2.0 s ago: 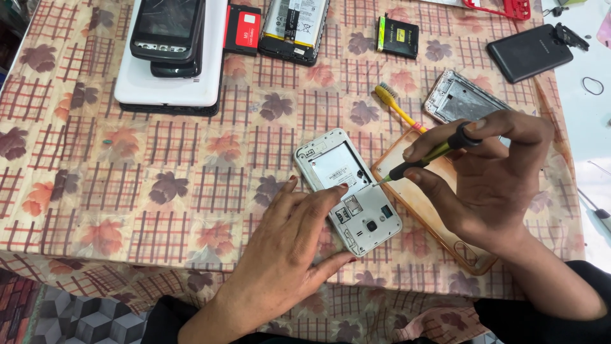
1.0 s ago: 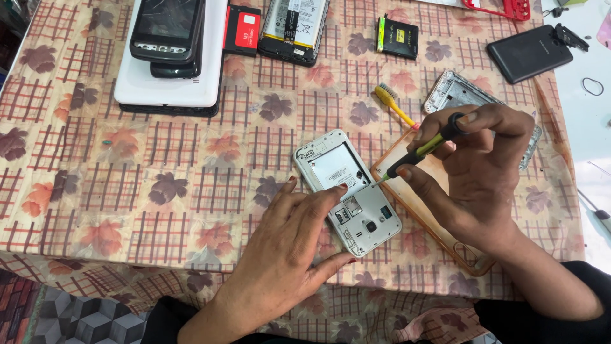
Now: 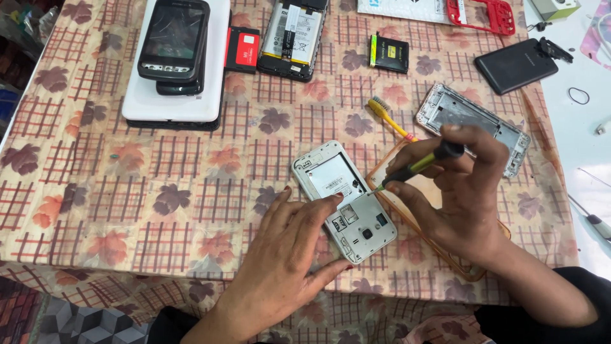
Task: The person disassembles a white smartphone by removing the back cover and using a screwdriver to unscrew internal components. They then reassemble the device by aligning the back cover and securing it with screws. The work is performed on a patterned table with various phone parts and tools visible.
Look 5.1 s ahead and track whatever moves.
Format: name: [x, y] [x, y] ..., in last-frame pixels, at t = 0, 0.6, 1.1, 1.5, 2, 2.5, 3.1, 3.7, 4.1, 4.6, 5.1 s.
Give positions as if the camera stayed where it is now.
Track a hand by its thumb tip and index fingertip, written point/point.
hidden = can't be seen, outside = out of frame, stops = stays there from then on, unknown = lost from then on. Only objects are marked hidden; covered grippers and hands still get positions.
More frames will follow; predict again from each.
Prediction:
black and yellow-green screwdriver: [421, 164] [423, 163] [425, 154] [438, 156] [405, 187] [397, 203] [391, 209] [387, 252] [384, 235] [388, 230] [391, 230]
white smartphone housing: [345, 202] [344, 203] [343, 201] [345, 200] [333, 219] [314, 221] [329, 228] stops
left hand: [347, 272]/[332, 200] [346, 272]/[329, 200] [346, 270]/[329, 200] [348, 270]/[325, 194] [333, 267]/[322, 208] [342, 291]/[337, 233] [331, 286]/[319, 240] [330, 280]/[318, 237] [329, 281]/[316, 238] [333, 282]/[327, 233] [334, 283]/[325, 233]
right hand: [393, 186]/[446, 136] [395, 185]/[448, 132] [401, 171]/[454, 124] [402, 175]/[466, 125] [389, 214]/[440, 157] [383, 226]/[431, 170] [381, 232]/[426, 188] [378, 275]/[413, 249] [372, 264]/[405, 218] [378, 260]/[419, 214] [381, 257]/[422, 212]

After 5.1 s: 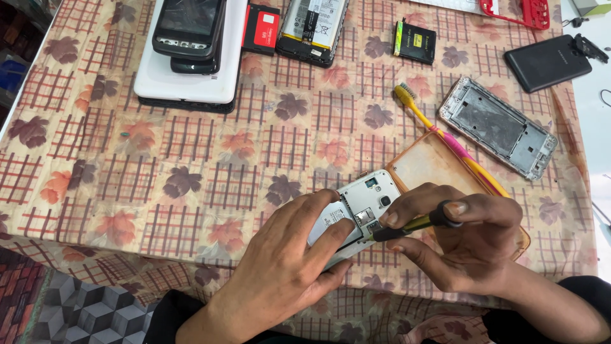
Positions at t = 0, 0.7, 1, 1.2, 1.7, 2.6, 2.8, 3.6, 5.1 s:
black and yellow-green screwdriver: [415, 224] [414, 223] [416, 221] [417, 217] [428, 203] [423, 203] [423, 202] [416, 206] [402, 178]
white smartphone housing: [346, 217] [345, 216] [345, 217] [344, 217] [334, 210] [334, 211] [335, 211] [335, 212] [338, 208]
left hand: [348, 274]/[343, 223] [348, 272]/[345, 214] [348, 272]/[345, 221] [353, 267]/[346, 237] [328, 252]/[321, 228] [338, 254]/[335, 231] [338, 255]/[335, 228] [327, 244]/[341, 233] [338, 248]/[321, 187]
right hand: [400, 251]/[452, 207] [401, 250]/[450, 205] [400, 249]/[450, 204] [400, 244]/[453, 195] [410, 230]/[463, 174] [408, 229]/[456, 173] [407, 229]/[456, 173] [401, 235]/[446, 177] [413, 218]/[384, 197]

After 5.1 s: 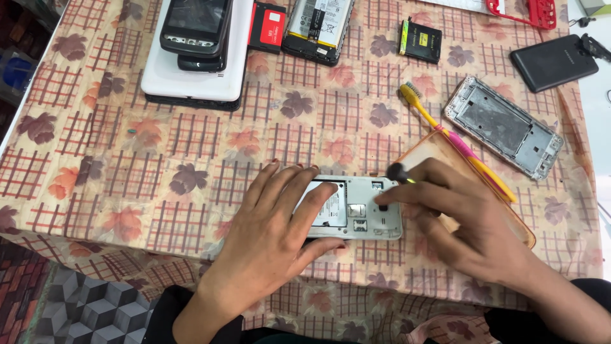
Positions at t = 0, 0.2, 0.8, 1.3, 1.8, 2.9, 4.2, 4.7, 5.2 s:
black and yellow-green screwdriver: [406, 179] [394, 184] [430, 167] [407, 157] [429, 153] [415, 169] [421, 158] [437, 197] [382, 189]
white smartphone housing: [342, 207] [352, 205] [349, 179] [343, 186] [379, 172] [351, 187] [372, 176] [348, 165] [299, 124]
phone chassis with circuit board: hidden hidden [349, 183] [343, 187] [374, 168] [349, 185] [367, 171] hidden hidden
left hand: [341, 247]/[325, 187] [345, 246]/[317, 199] [306, 191]/[298, 157] [301, 193]/[286, 151] [297, 223]/[294, 166] [290, 205]/[281, 146] [301, 202]/[283, 144] [276, 189]/[286, 167] [230, 169]/[244, 144]
right hand: [416, 219]/[387, 197] [391, 239]/[372, 196] [408, 184]/[403, 151] [384, 225]/[382, 148] [447, 203]/[406, 166] [396, 228]/[385, 161] [430, 204]/[401, 159] [410, 203]/[410, 158] [390, 181]/[367, 172]

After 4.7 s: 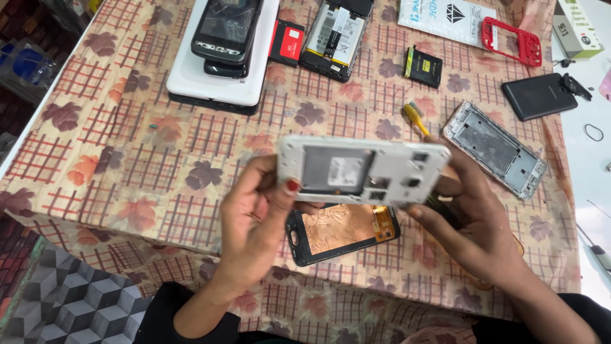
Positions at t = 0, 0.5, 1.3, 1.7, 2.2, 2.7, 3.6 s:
black and yellow-green screwdriver: [439, 207] [387, 198] [392, 225] [453, 191] [421, 209] [401, 226] [417, 231]
white smartphone housing: [361, 171] [320, 130] [325, 141] [338, 163] [352, 198] [349, 211] [363, 215]
left hand: [295, 187]/[304, 168] [255, 165]/[265, 144] [276, 179]/[271, 147] [281, 182]/[279, 152] [322, 206]/[312, 193] [327, 211]/[311, 207] [339, 215]/[325, 160]
right hand: [414, 211]/[417, 170] [395, 191]/[374, 180] [399, 204]/[393, 182] [447, 170]/[458, 163] [401, 220]/[401, 183] [389, 231]/[404, 193] [413, 223]/[415, 208]

